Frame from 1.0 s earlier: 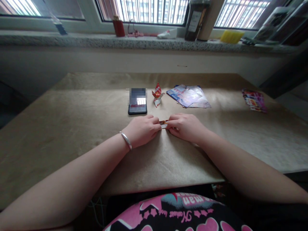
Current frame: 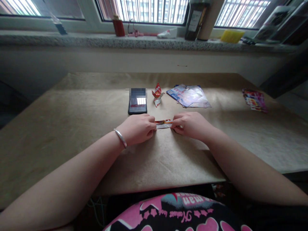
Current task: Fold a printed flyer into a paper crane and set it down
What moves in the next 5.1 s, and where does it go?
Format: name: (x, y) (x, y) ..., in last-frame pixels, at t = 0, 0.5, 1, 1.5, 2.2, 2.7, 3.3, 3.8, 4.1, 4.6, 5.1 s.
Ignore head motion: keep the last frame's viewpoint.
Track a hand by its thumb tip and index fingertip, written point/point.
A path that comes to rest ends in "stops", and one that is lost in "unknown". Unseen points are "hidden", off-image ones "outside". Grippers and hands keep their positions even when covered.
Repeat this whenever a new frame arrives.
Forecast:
left hand: (152, 129)/(152, 132) (156, 130)/(157, 129) (157, 130)/(158, 129) (155, 129)/(154, 130) (157, 128)/(158, 127) (159, 128)/(158, 127) (160, 124)/(158, 125) (158, 124)/(160, 123) stops
right hand: (176, 127)/(174, 130) (172, 128)/(169, 128) (170, 127)/(167, 129) (174, 127)/(168, 128) (167, 128)/(165, 125) (165, 126)/(165, 126) (165, 122)/(164, 123) (164, 121)/(164, 122) (163, 120)/(163, 121) (164, 122)/(164, 121) (164, 124)/(166, 123)

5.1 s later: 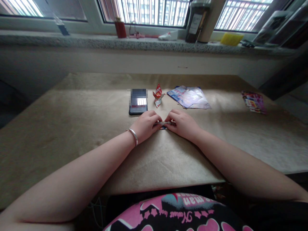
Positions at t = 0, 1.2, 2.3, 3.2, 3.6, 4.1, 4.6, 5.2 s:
right hand: (165, 124)/(167, 123) (170, 126)/(172, 128) (169, 125)/(169, 126) (169, 121)/(167, 120) (168, 123)/(168, 123) (167, 127)/(169, 127) stops

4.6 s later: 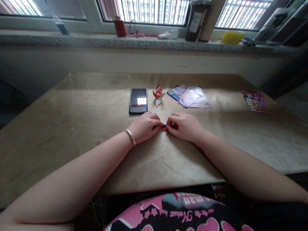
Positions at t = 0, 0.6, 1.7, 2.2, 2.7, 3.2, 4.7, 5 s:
right hand: (169, 126)/(169, 127) (167, 126)/(168, 129) (169, 124)/(168, 123) (166, 125)/(166, 121) (166, 127)/(166, 124) (169, 125)/(167, 127) stops

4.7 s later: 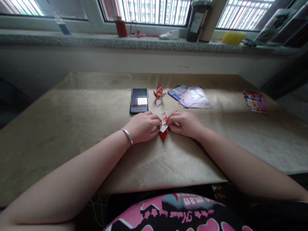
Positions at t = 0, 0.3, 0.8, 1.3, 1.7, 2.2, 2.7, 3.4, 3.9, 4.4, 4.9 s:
right hand: (170, 126)/(167, 128) (169, 127)/(167, 126) (168, 126)/(167, 126) (169, 127)/(167, 126) (168, 126)/(167, 126) (167, 125)/(166, 126) (165, 122)/(168, 125) (166, 122)/(170, 125) (165, 122)/(169, 123) (167, 126)/(165, 127) (167, 126)/(165, 128)

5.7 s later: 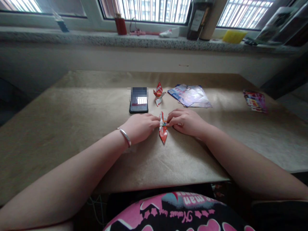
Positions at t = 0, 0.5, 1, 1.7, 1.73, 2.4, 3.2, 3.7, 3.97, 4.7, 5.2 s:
left hand: (155, 126)/(161, 127) (156, 126)/(160, 125) (160, 124)/(162, 122) (160, 126)/(161, 118) (160, 126)/(161, 118) (160, 127)/(164, 124) (162, 134)/(165, 131) (164, 130)/(165, 131) (160, 125)/(163, 128) (159, 127)/(164, 127) (160, 126)/(162, 125)
right hand: (173, 124)/(167, 129) (171, 124)/(166, 125) (166, 128)/(165, 123) (166, 128)/(164, 122) (166, 128)/(164, 122) (171, 126)/(168, 124) (174, 131)/(169, 130) (172, 127)/(168, 127) (171, 124)/(167, 124) (170, 124)/(167, 125) (169, 127)/(165, 127)

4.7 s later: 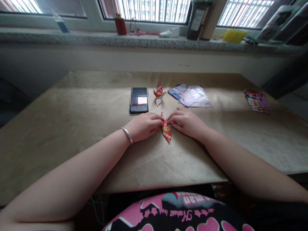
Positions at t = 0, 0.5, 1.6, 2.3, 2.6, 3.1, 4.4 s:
red printed folded flyer: (166, 128) (164, 127) (165, 124) (165, 122) (163, 119) stops
left hand: (159, 128)/(164, 127) (160, 127)/(162, 125) (162, 130)/(161, 126) (163, 125)/(159, 125) (161, 125)/(161, 124) (161, 122)/(158, 124) (161, 122)/(158, 122)
right hand: (170, 125)/(167, 125) (169, 127)/(165, 128) (169, 126)/(167, 127) (167, 126)/(167, 126) (168, 125)/(167, 125) (168, 121)/(170, 124) (165, 120)/(168, 122)

